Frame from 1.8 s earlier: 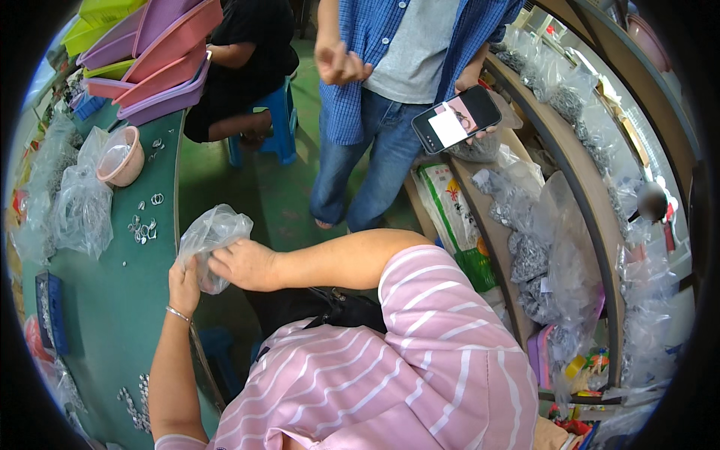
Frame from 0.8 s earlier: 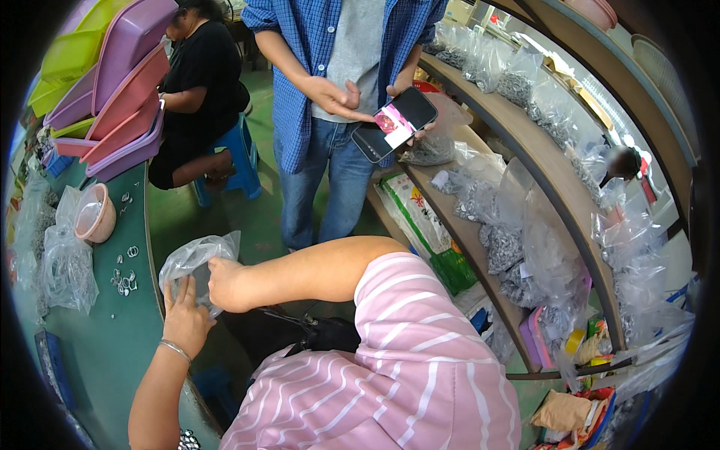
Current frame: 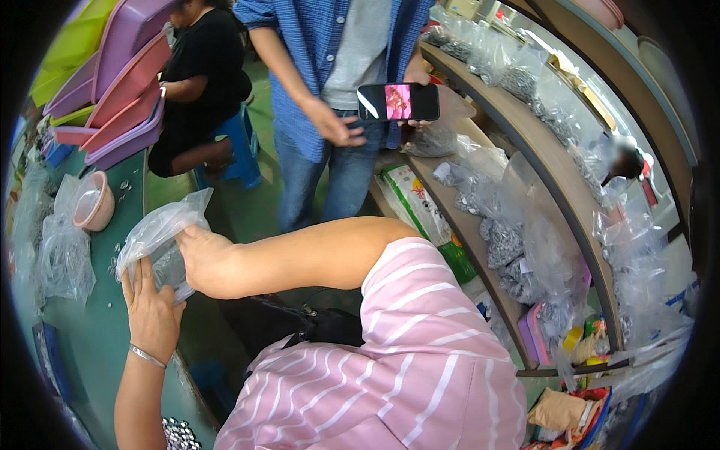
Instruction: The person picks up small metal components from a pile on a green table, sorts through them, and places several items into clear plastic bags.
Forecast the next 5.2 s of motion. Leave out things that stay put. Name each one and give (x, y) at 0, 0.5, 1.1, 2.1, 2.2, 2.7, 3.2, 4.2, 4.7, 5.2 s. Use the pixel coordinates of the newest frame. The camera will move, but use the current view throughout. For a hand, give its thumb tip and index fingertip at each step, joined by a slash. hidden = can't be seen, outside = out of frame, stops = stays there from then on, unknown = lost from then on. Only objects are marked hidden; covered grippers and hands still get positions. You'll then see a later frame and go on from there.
clear plastic bag with rolled rim: (163, 238) (94, 257) (109, 391) (109, 391) (109, 391) (109, 391) (109, 391) (109, 409) (90, 383) (89, 394)
handful of small metal parts: hidden outside outside outside outside outside outside (136, 440) (99, 397) (98, 410)
right hand: (210, 279)/(200, 262) (134, 299)/(122, 296) (206, 443)/(158, 441) outside outside outside outside (120, 390)/(99, 371) (99, 360)/(89, 349) (211, 437)/(155, 431)

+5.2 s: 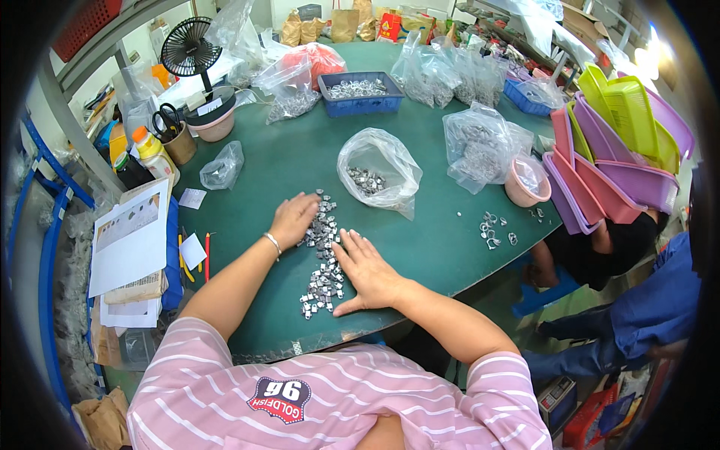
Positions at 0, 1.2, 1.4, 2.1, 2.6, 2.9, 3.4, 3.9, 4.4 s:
handful of small metal parts: (323, 236) (317, 236) (312, 238) (296, 238) (303, 217) (353, 149) (369, 180) hidden hidden
handful of small metal parts: hidden (311, 299) (311, 299) (311, 299) (311, 299) (311, 299) (311, 299) (325, 262) (306, 248)
left hand: (316, 207)/(317, 199) (304, 217)/(318, 214) (298, 222)/(314, 217) (289, 225)/(304, 225) (296, 201)/(302, 198) (342, 129)/(349, 129) (358, 138)/(364, 133) (327, 220)/(334, 214) (310, 244)/(300, 233)
right hand: (338, 312)/(337, 243) (315, 241)/(314, 224) (311, 240)/(309, 229) (289, 232)/(284, 224) (360, 250)/(356, 245) (359, 250)/(354, 245) (361, 248)/(356, 243) (339, 245)/(352, 210) (305, 292)/(293, 244)

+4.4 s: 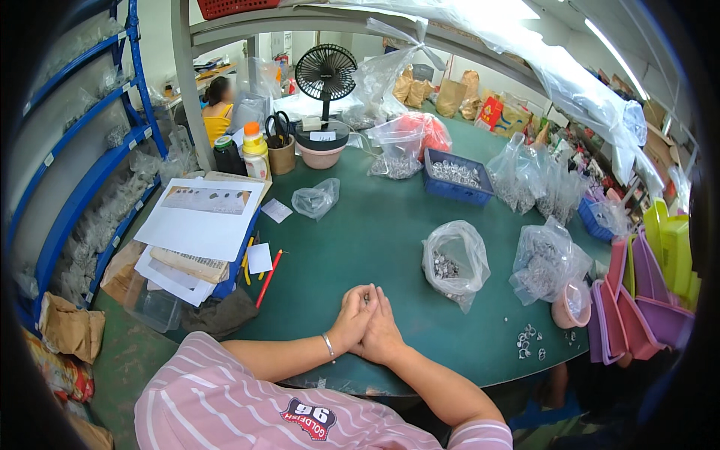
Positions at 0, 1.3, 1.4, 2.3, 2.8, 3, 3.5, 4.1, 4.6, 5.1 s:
clear plastic bag with rolled rim: (456, 262) (456, 262) (456, 262) (451, 261) (452, 261) (441, 288) (408, 318) (418, 317) (418, 317) (402, 323)
handful of small metal parts: (367, 301) (359, 310) (359, 311) (448, 265) hidden hidden hidden hidden hidden hidden
small clear bag of metal parts: hidden hidden hidden hidden hidden hidden (544, 268) (475, 312) (474, 321) (442, 292)
left hand: (373, 301)/(366, 287) (358, 290)/(357, 277) (353, 283)/(352, 270) (391, 337)/(391, 333) (432, 249)/(431, 243) (418, 263)/(418, 255) (408, 282)/(406, 260) (477, 302)/(467, 296) (424, 297)/(423, 257) (396, 279)/(400, 281)
right hand: (347, 338)/(357, 294) (358, 324)/(358, 304) (352, 328)/(353, 317) (468, 260)/(470, 259) (470, 277)/(472, 280) (502, 282)/(495, 286) (557, 260)/(555, 263) (501, 308)/(507, 292) (486, 310)/(480, 313) (460, 282)/(451, 279)

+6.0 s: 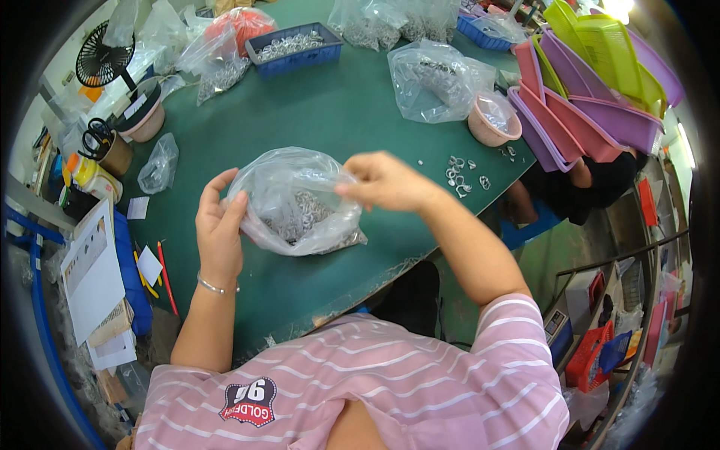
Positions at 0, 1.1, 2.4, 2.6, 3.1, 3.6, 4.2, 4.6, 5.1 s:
clear plastic bag with rolled rim: (297, 208) (291, 218) (291, 218) (291, 218) (291, 218) (291, 218) (290, 149) (323, 161) (323, 161)
large clear bag of metal pieces: (436, 81) (429, 9) (274, 58) stops
small clear zip bag: hidden hidden (462, 31) (462, 57) (456, 121) (424, 166) (411, 173) (405, 142) (389, 205)
left hand: (245, 189)/(238, 170) outside (460, 91)/(414, 72) (478, 80)/(434, 57) (468, 156)/(440, 136) (360, 233)/(343, 219) (337, 167)/(334, 178) (428, 145)/(400, 141) (389, 180)/(393, 171)
right hand: (345, 186)/(353, 164) outside/(449, 0) (487, 2)/(479, 7) (498, 11)/(488, 16) (500, 102)/(501, 88) (462, 162)/(452, 133) (418, 154)/(413, 163) (398, 100)/(374, 92) (364, 193)/(352, 192)

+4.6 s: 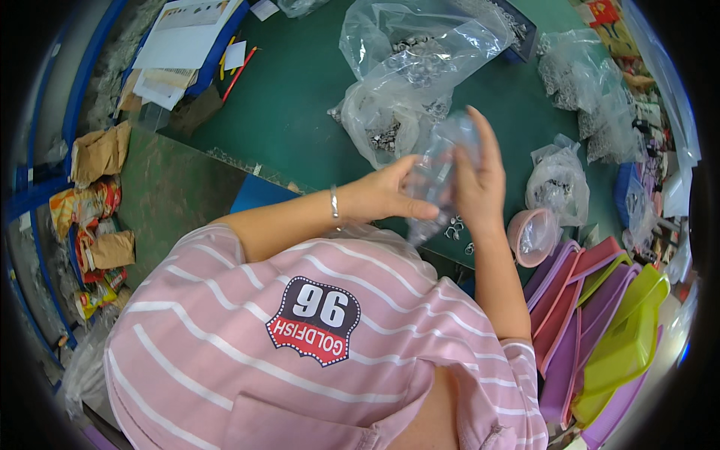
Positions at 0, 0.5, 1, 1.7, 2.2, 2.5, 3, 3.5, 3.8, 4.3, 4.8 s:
small clear zip bag: (436, 174) (399, 183) (408, 158) (391, 107) (498, 97) (512, 137) stops
small clear bag of metal rings: hidden hidden hidden hidden hidden hidden (566, 187) (564, 186) (581, 187) (537, 197) (489, 201)
left hand: (428, 197)/(431, 171) (398, 179)/(414, 175) (370, 149)/(382, 162) (364, 130)/(367, 126) (360, 139)/(355, 130) (358, 146)/(347, 130) (405, 152)/(407, 123) (432, 170)/(439, 151) (473, 177)/(477, 160) (517, 206)/(523, 172) (425, 170)/(419, 161)
right hand: (462, 152)/(459, 130) (395, 160)/(395, 149) (428, 162)/(425, 147) (422, 102)/(423, 95) (545, 107)/(538, 104) (524, 162)/(519, 169) (549, 188)/(561, 184) (583, 193)/(581, 193) (607, 203)/(602, 193) (564, 197)/(558, 169) (512, 190)/(498, 188)

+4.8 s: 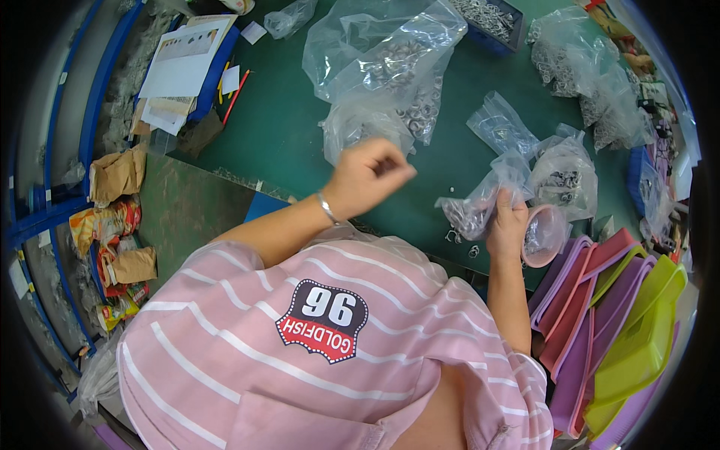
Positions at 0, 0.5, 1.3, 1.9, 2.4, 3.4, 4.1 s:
clear plastic bag with rolled rim: (364, 129) (366, 147) (385, 156) stops
large clear bag of metal rings: (421, 107) (421, 107) (421, 107) (411, 136) (317, 104) (373, 76) (339, 78)
small clear bag of metal rings: (481, 200) (410, 194) (447, 195) hidden hidden hidden hidden
left hand: (407, 174)/(399, 166) (346, 143)/(335, 117) (362, 162)/(353, 114) (401, 145)/(410, 138) (267, 77)/(319, 64) (356, 42)/(368, 44) (326, 51)/(353, 41)
right hand: (504, 187)/(491, 186) (407, 154)/(402, 153) (459, 159)/(450, 154) (436, 167)/(448, 117) (419, 149)/(421, 87) (446, 134)/(450, 124) (423, 140)/(463, 80)

